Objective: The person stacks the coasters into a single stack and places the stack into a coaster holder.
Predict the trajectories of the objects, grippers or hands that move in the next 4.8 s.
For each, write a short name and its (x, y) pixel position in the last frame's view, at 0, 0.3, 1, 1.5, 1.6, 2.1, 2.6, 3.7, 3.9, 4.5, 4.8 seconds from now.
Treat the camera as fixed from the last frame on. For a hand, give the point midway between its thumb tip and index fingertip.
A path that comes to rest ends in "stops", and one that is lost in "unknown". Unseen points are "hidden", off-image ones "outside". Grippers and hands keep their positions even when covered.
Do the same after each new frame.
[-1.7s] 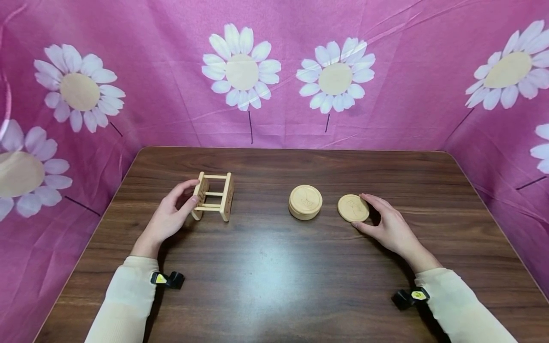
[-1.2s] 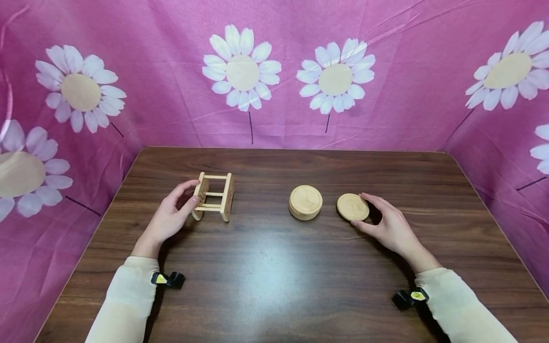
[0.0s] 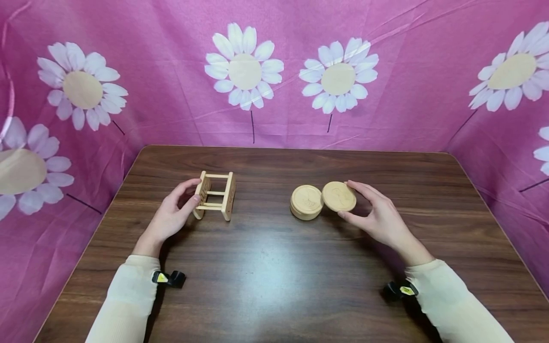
round wooden coaster: (339, 196) (334, 195) (317, 198) (310, 197) (310, 197) (309, 198) hidden (309, 198) stops
left hand: (203, 189) (202, 189) (202, 189) (203, 189) (203, 189) (202, 189) (202, 189) (201, 189) (201, 187) (258, 194) (287, 197)
right hand: (351, 199) (346, 198) (328, 200) (322, 199) unknown

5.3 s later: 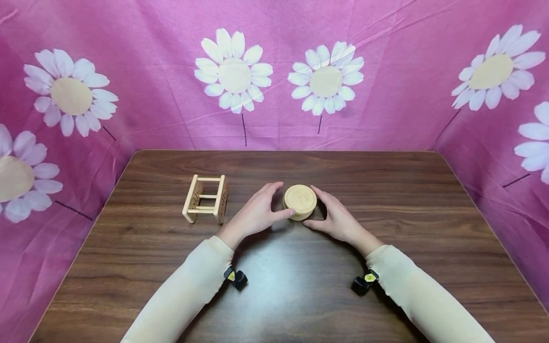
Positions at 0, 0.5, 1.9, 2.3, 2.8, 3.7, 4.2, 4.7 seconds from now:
stack of round wooden coasters: (299, 203) (299, 202) (295, 199) (290, 195) (286, 191) (278, 197) (276, 203) (259, 200)
left hand: (293, 197) (303, 200) (295, 196) (288, 191) (281, 190) (272, 196) (270, 203) (253, 200)
right hand: (314, 205) (307, 205) (308, 205) (305, 200) (302, 193) (292, 197) (289, 201) (271, 199)

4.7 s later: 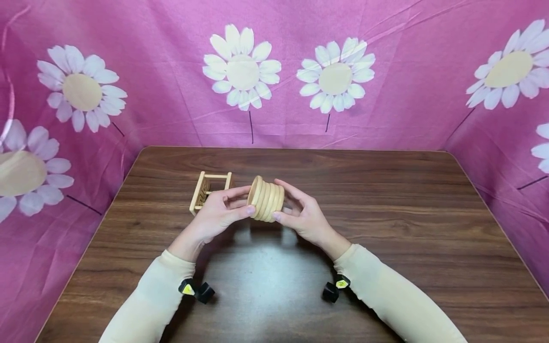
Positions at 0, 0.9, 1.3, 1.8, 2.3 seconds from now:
stack of round wooden coasters: (266, 199) (224, 190) (208, 186) (206, 188) hidden
left hand: (259, 199) (220, 192) (204, 189) (201, 189) unknown
right hand: (278, 198) (237, 188) (221, 184) (216, 184) unknown

